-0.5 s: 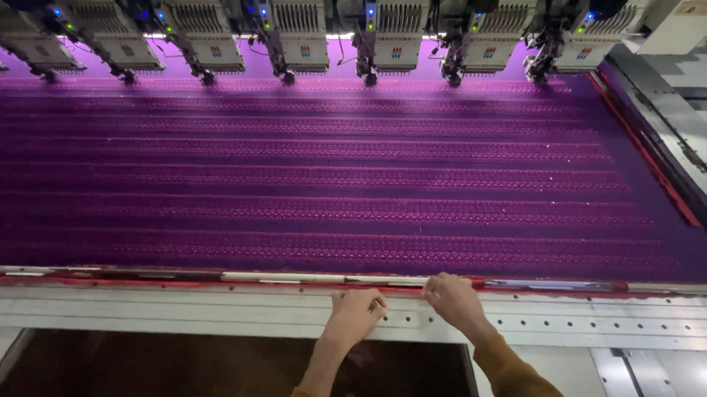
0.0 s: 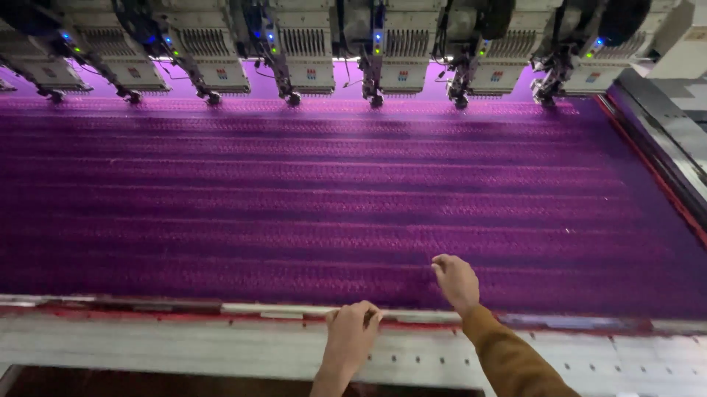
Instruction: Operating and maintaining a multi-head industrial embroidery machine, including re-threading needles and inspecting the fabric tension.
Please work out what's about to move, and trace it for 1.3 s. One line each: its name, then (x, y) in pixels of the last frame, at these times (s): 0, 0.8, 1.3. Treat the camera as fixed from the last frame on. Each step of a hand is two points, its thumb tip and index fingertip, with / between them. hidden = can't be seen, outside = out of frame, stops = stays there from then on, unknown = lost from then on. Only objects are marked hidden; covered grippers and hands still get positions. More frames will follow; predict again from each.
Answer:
left hand: (381, 314)/(384, 321) (348, 296)/(353, 302) (352, 291)/(354, 294)
right hand: (434, 265)/(433, 260) (414, 258)/(421, 259) (379, 297)/(388, 310)

